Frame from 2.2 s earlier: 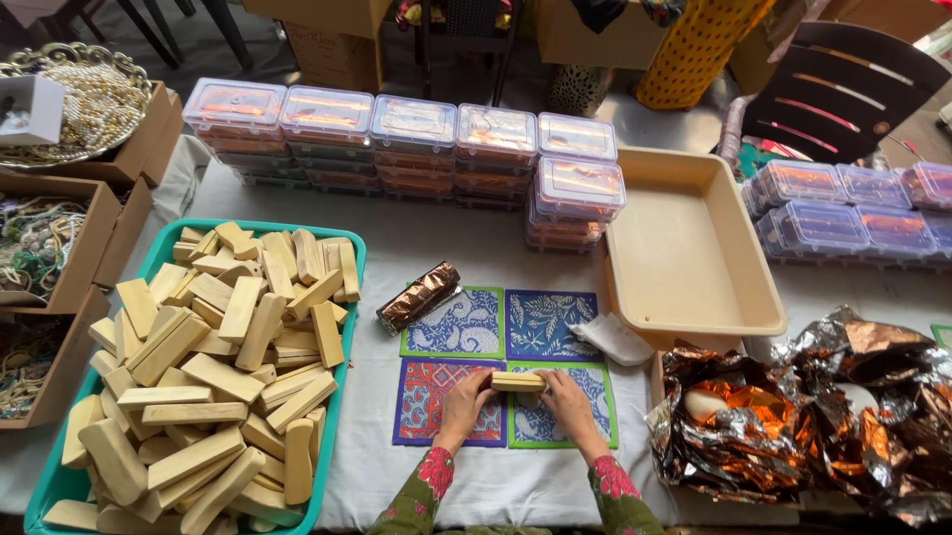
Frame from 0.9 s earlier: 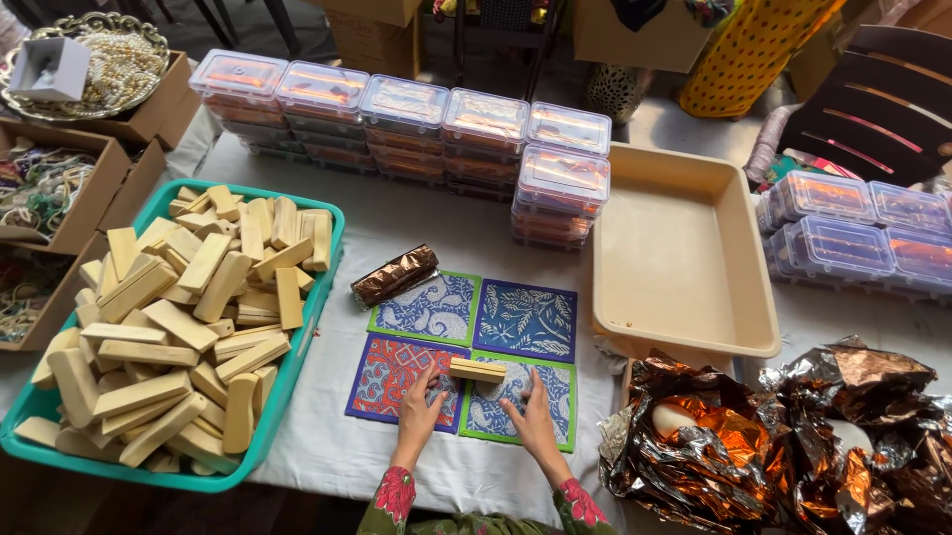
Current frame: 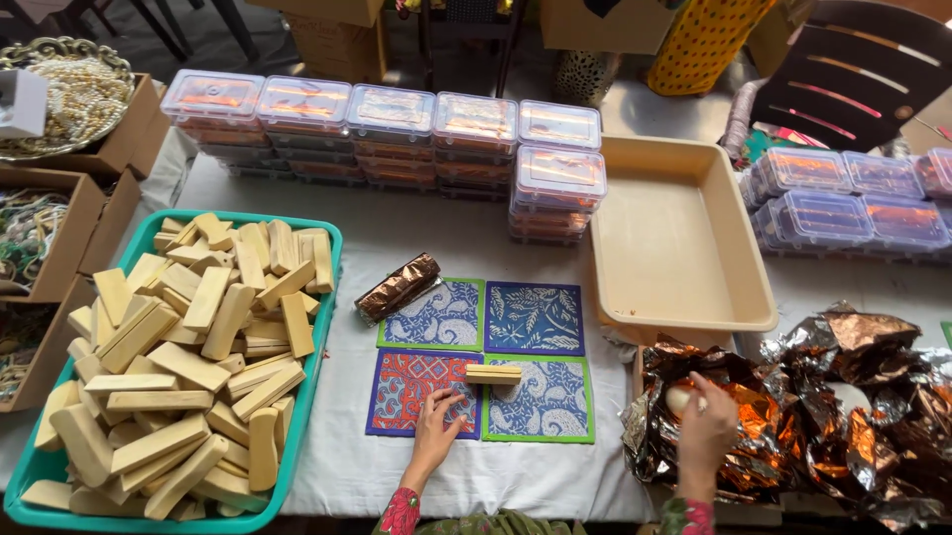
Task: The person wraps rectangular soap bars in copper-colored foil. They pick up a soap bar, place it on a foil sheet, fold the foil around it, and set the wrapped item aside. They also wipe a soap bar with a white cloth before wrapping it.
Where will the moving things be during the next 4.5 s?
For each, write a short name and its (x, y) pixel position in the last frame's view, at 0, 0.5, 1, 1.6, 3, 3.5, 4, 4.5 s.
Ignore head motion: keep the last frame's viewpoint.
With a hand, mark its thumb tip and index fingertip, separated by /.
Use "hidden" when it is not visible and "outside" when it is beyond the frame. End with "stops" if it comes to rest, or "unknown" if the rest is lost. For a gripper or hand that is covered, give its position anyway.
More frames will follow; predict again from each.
stack of pale yellow bars: (494, 373) (494, 373) (494, 373) (494, 373) (494, 373) (489, 376) (485, 379) (558, 412)
copper foil sheet: (745, 412) (730, 402) (730, 401) (807, 378) (541, 418) (453, 412) (386, 375) (434, 325)
left hand: (465, 417)/(462, 396) (460, 411)/(458, 396) (457, 407)/(456, 396) (452, 397)/(449, 388) (476, 406)/(475, 402) (402, 396)/(403, 386) (363, 385)/(348, 391) (472, 375)/(469, 354)
right hand: (692, 391)/(695, 377) (749, 409)/(750, 388) (740, 408)/(748, 404) (841, 412)/(844, 415) (573, 397)/(573, 373) (541, 399)/(547, 378) (493, 393)/(491, 368) (557, 428)/(570, 406)

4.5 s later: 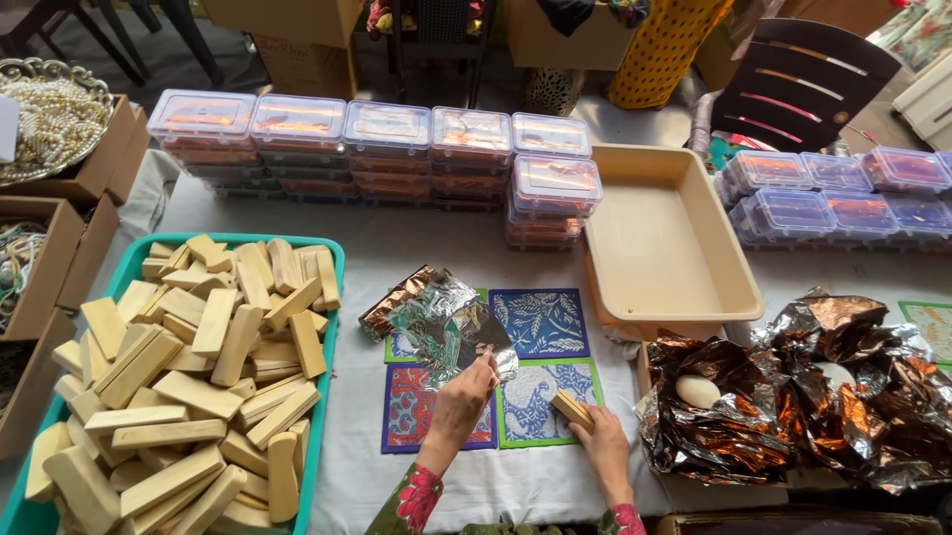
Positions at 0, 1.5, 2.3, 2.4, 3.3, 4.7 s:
stack of pale yellow bars: (571, 410) (572, 405) (501, 395) (501, 395) (509, 397) (500, 399)
copper foil sheet: (454, 330) (489, 369) (496, 359) stops
left hand: (493, 378)/(488, 357) (494, 416)/(484, 373) (496, 418)/(478, 364) (501, 421)/(483, 364) (498, 420)/(501, 388) (488, 416)/(475, 368)
right hand: (572, 426)/(583, 402) (570, 420)/(583, 400) (507, 408)/(504, 387) (508, 407)/(506, 385) (507, 406)/(501, 380) (510, 416)/(505, 381)

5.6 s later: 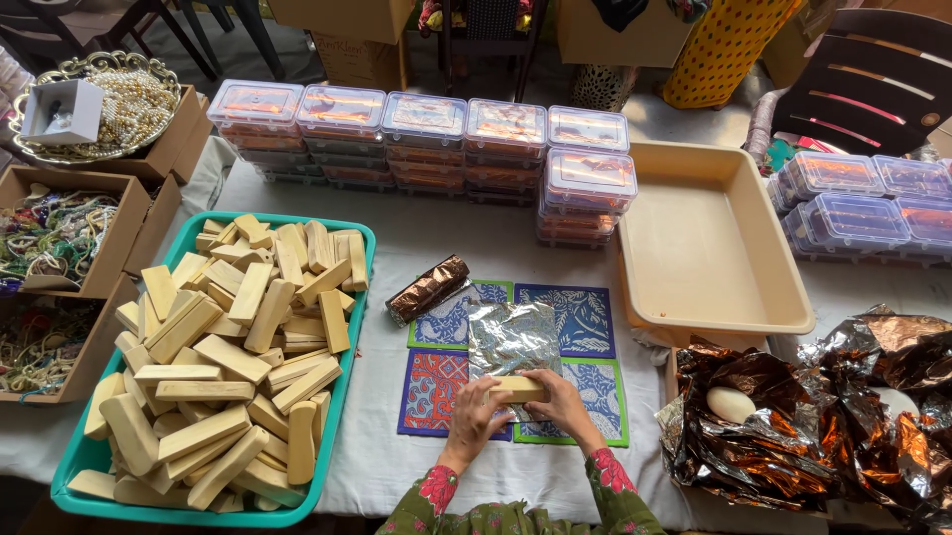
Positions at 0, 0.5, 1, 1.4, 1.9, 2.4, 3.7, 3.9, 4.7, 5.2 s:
left hand: (511, 417)/(508, 391) (512, 410)/(505, 403) (511, 407)/(508, 378) (506, 399)/(505, 382) (516, 405)/(517, 381) (514, 388)/(518, 373) (506, 382)/(513, 341) (507, 383)/(507, 353) (508, 397)/(504, 370) (505, 395)/(510, 366)
right hand: (525, 407)/(525, 372) (528, 406)/(524, 370) (524, 404)/(520, 370) (523, 402)/(522, 381) (524, 394)/(522, 382) (522, 390)/(519, 372) (525, 384)/(522, 350) (523, 387)/(521, 349) (523, 396)/(519, 366) (521, 395)/(521, 367)

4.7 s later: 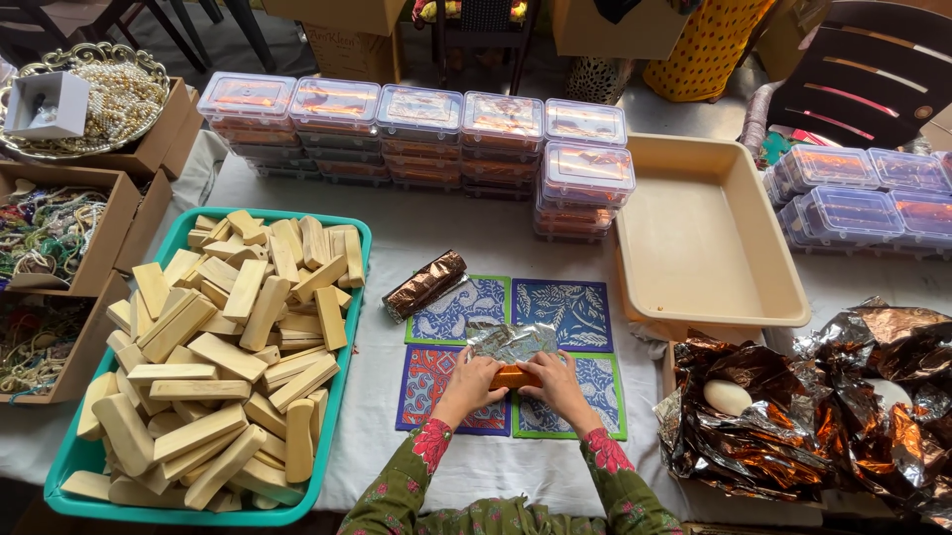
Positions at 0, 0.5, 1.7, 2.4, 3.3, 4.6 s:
copper foil sheet: (512, 358) (515, 358) (511, 355) (511, 352) (509, 364) (529, 378)
left hand: (506, 392)/(502, 365) (503, 389)/(508, 361) (507, 375)/(505, 359) (499, 374)/(503, 341) (501, 383)/(499, 352) (516, 383)/(529, 387)
right hand: (521, 391)/(517, 361) (519, 389)/(519, 362) (524, 368)/(522, 358) (520, 349)/(521, 343) (518, 385)/(514, 351) (539, 364)/(529, 355)

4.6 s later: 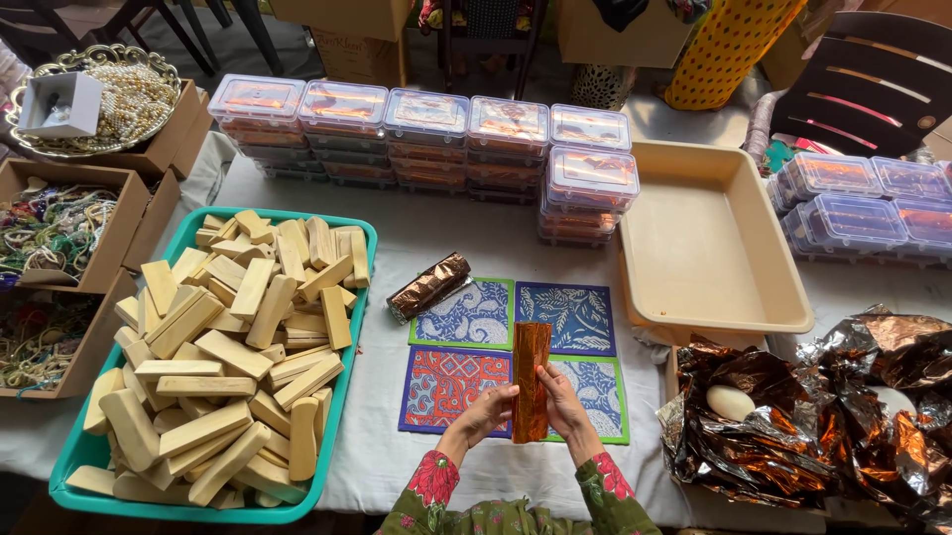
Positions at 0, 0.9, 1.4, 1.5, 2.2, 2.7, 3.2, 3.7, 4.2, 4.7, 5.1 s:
copper foil sheet: (530, 382) (516, 388) (522, 391) (526, 390) (532, 391) (525, 391) (526, 381) (531, 382) (529, 383) (512, 369) (461, 321)
left hand: (517, 387)/(530, 391) (513, 390)/(503, 374) (518, 388)/(515, 374) (524, 399)/(525, 386) (519, 398)/(519, 385) (517, 400)/(519, 381) (510, 393)/(515, 363) (510, 395)/(513, 366) (511, 395)/(513, 365) (491, 379)/(481, 356) (442, 333)/(429, 327)
right hand: (540, 368)/(530, 360) (517, 396)/(516, 384) (527, 389)/(525, 385) (527, 388)/(524, 385) (587, 363)/(590, 352) (535, 411)/(535, 376) (533, 397)/(532, 361) (574, 401)/(596, 362) (552, 399)/(548, 367) (534, 381)/(533, 356) (484, 312)/(483, 310)

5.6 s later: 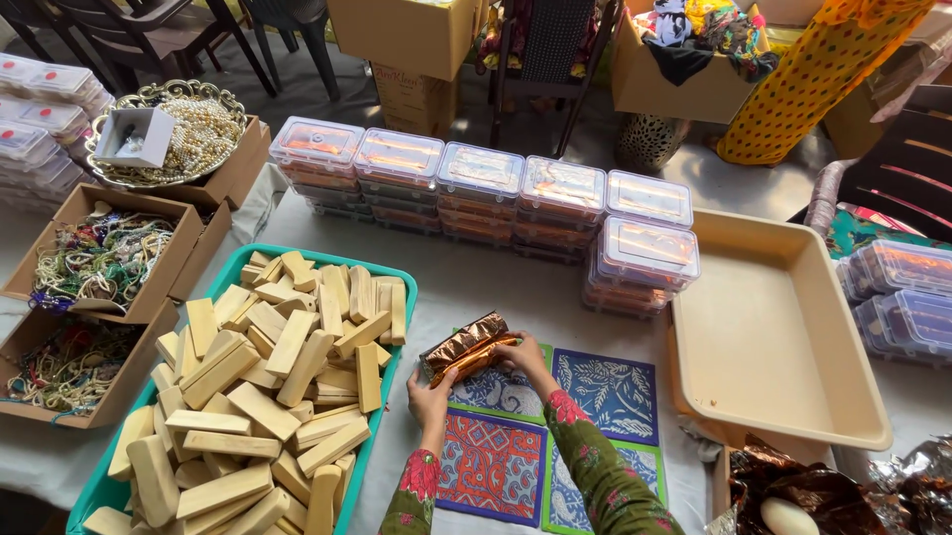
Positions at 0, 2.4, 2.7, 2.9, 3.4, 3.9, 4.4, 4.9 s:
copper foil sheet: (478, 358) (503, 390) stops
translucent purple plastic box: hidden hidden hidden hidden outside (551, 421) (518, 366) (542, 365)
left hand: (454, 367)/(419, 367) (519, 472)/(507, 439) (519, 470)/(508, 437) (520, 470)/(509, 436) (520, 466)/(510, 433) (505, 457)/(498, 428) (530, 424)/(474, 390) (515, 395)/(499, 370)

